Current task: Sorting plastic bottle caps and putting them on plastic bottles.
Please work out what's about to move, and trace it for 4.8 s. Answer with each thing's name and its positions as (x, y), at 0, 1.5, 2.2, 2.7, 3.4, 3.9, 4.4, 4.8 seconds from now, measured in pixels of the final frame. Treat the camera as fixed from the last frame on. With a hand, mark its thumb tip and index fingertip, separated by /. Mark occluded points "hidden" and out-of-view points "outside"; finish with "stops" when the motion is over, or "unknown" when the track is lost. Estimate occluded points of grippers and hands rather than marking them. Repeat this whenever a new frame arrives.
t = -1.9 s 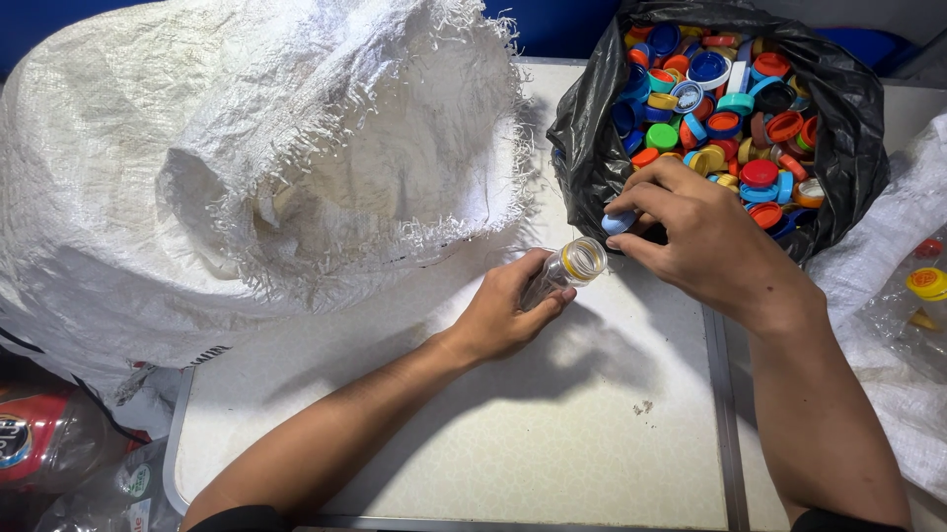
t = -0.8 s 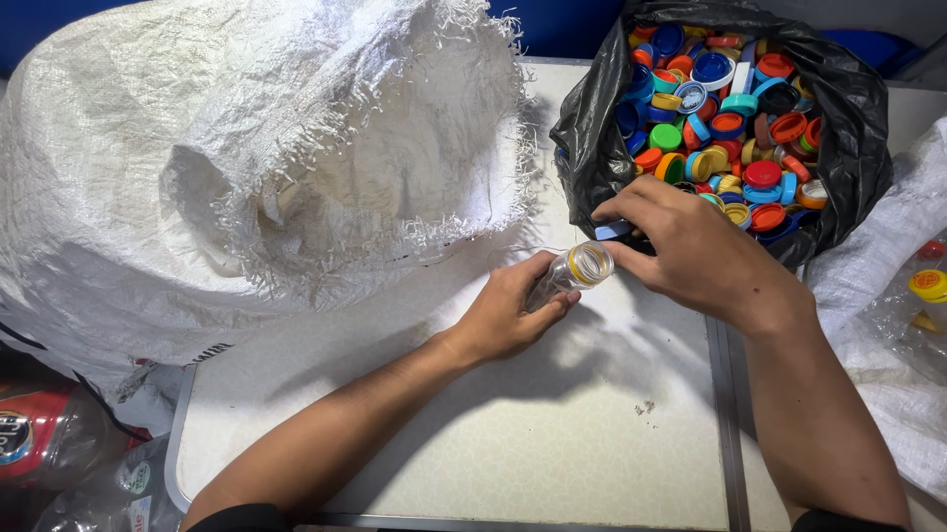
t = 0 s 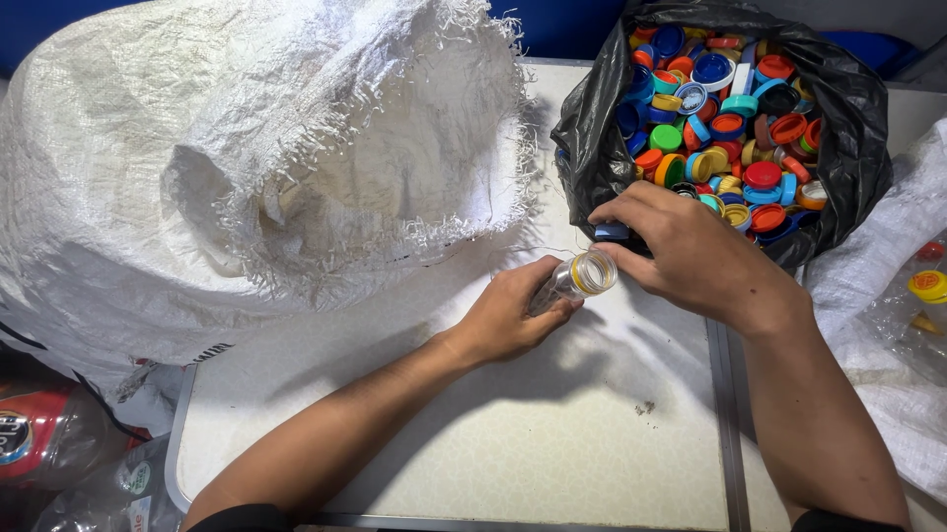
light blue bottle cap: (611, 232) (597, 249) (596, 249) (594, 250) (593, 248) (595, 245) (651, 197) (683, 182)
right hand: (598, 255)/(602, 215) (589, 280)/(580, 226) (587, 281)/(579, 228) (585, 275)/(577, 228) (581, 276)/(576, 231) (581, 270)/(579, 226) (633, 219)/(644, 186) (665, 194)/(685, 157)

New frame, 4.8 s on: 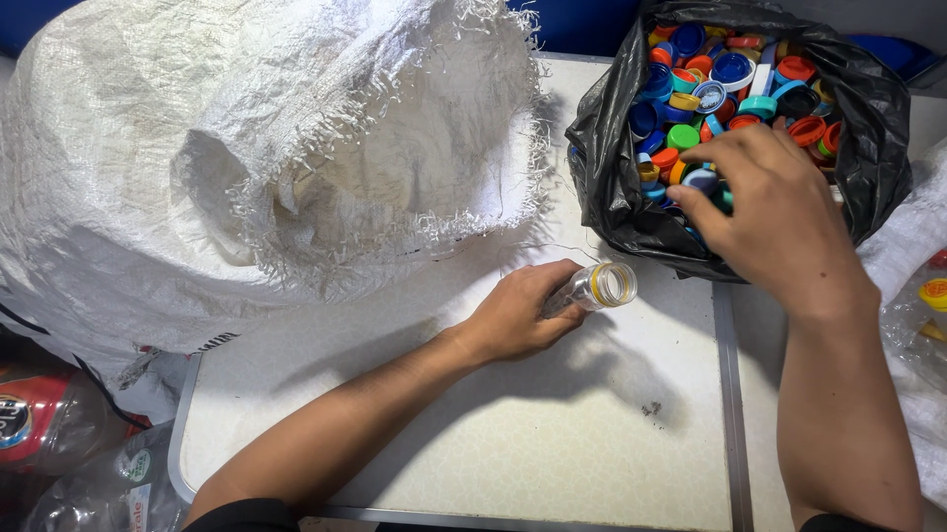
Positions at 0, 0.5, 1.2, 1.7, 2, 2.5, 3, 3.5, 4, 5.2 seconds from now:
small clear bottle with yellow neck ring: (587, 291) (589, 291) (590, 290) (589, 289) (590, 290) (574, 290) (514, 231) (525, 240) (557, 257) (571, 266)
light blue bottle cap: (698, 180) (704, 176) (711, 172) (639, 198) (563, 241) stops
left hand: (587, 312)/(587, 286) (586, 313)/(585, 284) (588, 313)/(587, 284) (587, 311)/(586, 283) (587, 310)/(586, 279) (590, 310)/(588, 277) (471, 205)/(534, 211) (498, 215)/(545, 233) (556, 252)/(565, 260) (575, 281)/(579, 266)
right hand: (680, 192)/(701, 155) (607, 237)/(610, 194) (728, 167)/(731, 162) (673, 189)/(680, 172) (612, 234)/(620, 223) (590, 250)/(579, 221) (530, 299)/(513, 249) (566, 332)/(538, 297) (808, 158)/(814, 139) (626, 259)/(598, 216)

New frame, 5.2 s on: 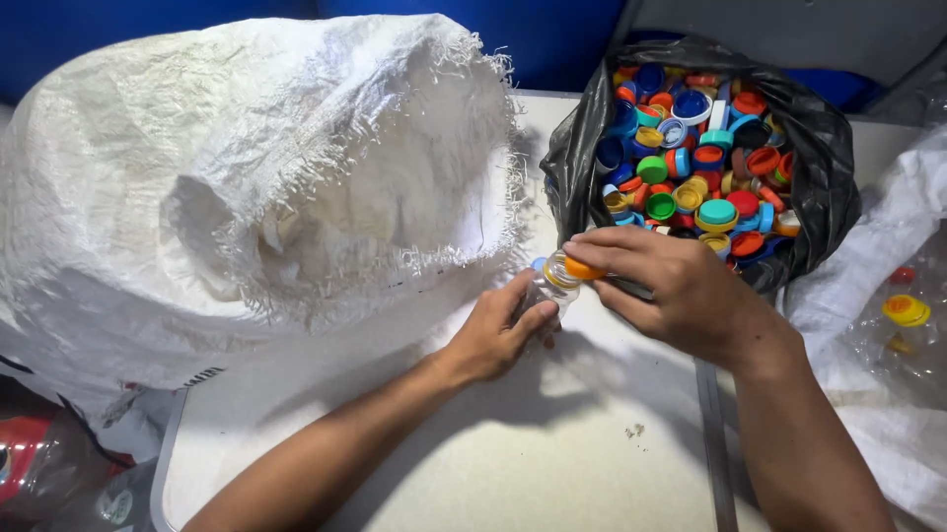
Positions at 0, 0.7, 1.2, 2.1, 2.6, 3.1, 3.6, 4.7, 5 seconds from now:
small clear bottle with yellow neck ring: (550, 290) (557, 315) (557, 311) (669, 293) outside (840, 264) (829, 270) stops
orange bottle cap: (583, 266) (590, 297) (583, 298) (753, 272) outside (889, 209) hidden (879, 206) hidden
left hand: (553, 305)/(558, 289) (574, 338)/(569, 323) (572, 331)/(572, 309) (543, 287)/(560, 273) (553, 289)/(565, 292) (556, 294)/(565, 298) (573, 314)/(568, 312) (578, 326)/(573, 319) (572, 330)/(567, 321)
right hand: (598, 284)/(569, 243) (583, 320)/(591, 278) (591, 324)/(575, 268) (706, 305)/(717, 245) outside (863, 219)/(893, 202) (853, 197)/(896, 172) (554, 265)/(549, 221) (494, 230)/(490, 172)

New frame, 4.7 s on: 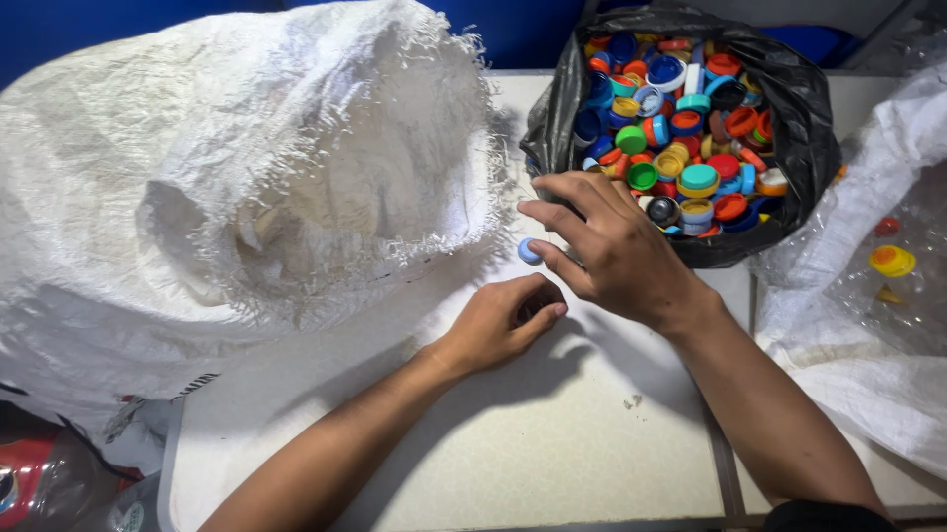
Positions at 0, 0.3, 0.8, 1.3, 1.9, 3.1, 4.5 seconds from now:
tall clear plastic bottle: hidden hidden hidden hidden (435, 178) (547, 205) (563, 231)
left hand: (562, 311)/(557, 305) (556, 315)/(551, 307) (552, 314)/(545, 306) (532, 286)/(522, 284) (498, 243)/(506, 236) (542, 289)/(533, 249) (531, 297)/(520, 247)
right hand: (532, 252)/(524, 208) (471, 221)/(463, 163) (402, 216)/(394, 128) (360, 182)/(386, 156) (424, 203)/(424, 142) (697, 167)/(692, 132) (645, 139)/(626, 110)

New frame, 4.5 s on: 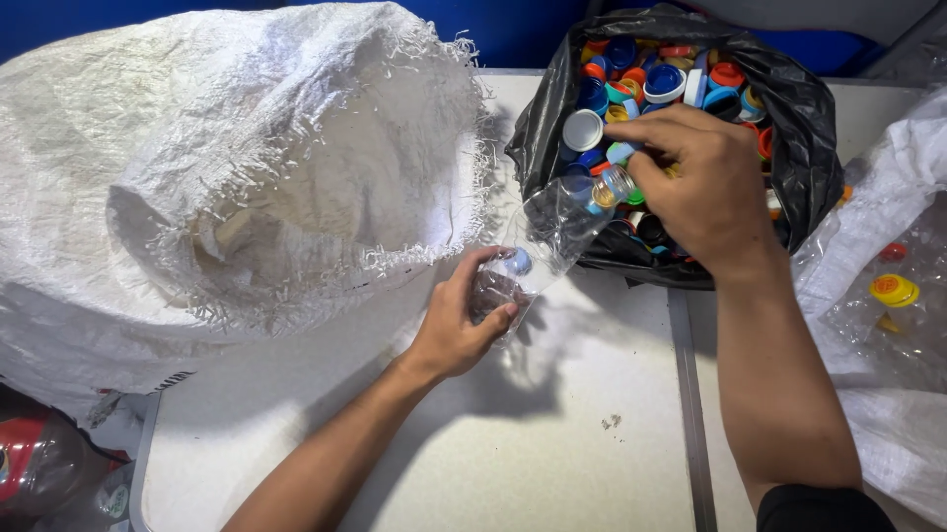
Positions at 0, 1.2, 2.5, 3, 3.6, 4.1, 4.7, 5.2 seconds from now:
tall clear plastic bottle: (550, 239) (547, 247) (664, 221) hidden hidden hidden hidden hidden
pale blue bottle cap: (621, 152) (627, 194) (803, 190) hidden hidden hidden hidden hidden
left hand: (514, 306)/(506, 253) (510, 317)/(508, 257) (521, 307)/(503, 244) (510, 300)/(507, 285) (527, 329)/(511, 331) (489, 280)/(467, 304) (498, 275)/(475, 299) (522, 297)/(514, 289)
right hand: (636, 150)/(618, 118) (627, 211)/(619, 174) (785, 193)/(793, 181) unknown

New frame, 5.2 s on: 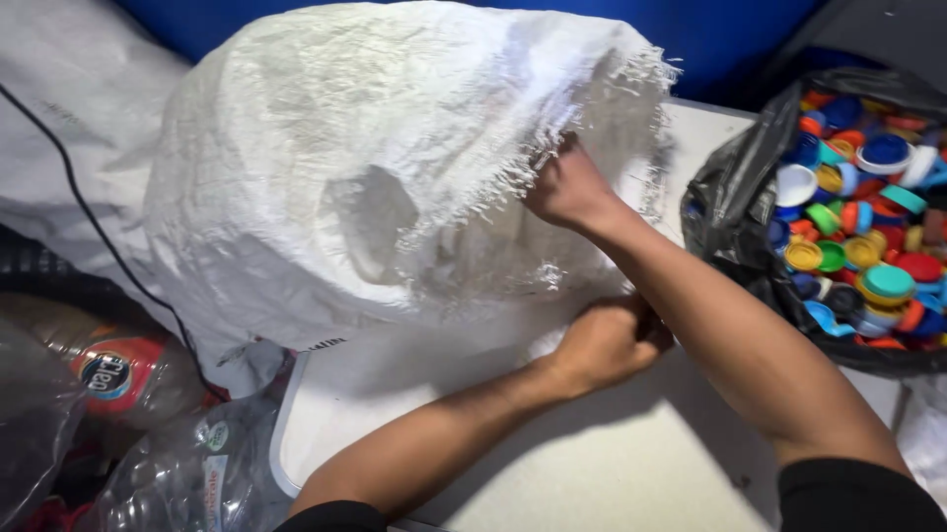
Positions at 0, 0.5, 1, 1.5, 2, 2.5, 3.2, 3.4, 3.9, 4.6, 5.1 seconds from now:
light blue bottle cap: hidden hidden hidden (671, 234) (918, 299) outside stops
small clear bottle with red neck ring: hidden hidden hidden (631, 209) (638, 276) (660, 300) (662, 301) (661, 300) (658, 300) (656, 300) (659, 307)
red bottle cap: hidden hidden hidden hidden hidden hidden hidden hidden hidden outside (777, 276)
left hand: (669, 337)/(656, 326) (642, 339)/(645, 315) (651, 350)/(650, 330) (670, 311)/(669, 290) (652, 307)/(647, 297) (665, 321)/(663, 296) (671, 319)/(666, 302) (668, 318)/(663, 303) (668, 317)/(658, 304) (668, 318)/(654, 290) (661, 331)/(658, 277)
right hand: (534, 168)/(522, 179) (466, 163)/(465, 169) (469, 168)/(474, 165) (614, 224)/(626, 198) (803, 308)/(806, 266) (935, 280)/outside outside outside (942, 297)/(943, 258) outside (792, 277)/(780, 242)

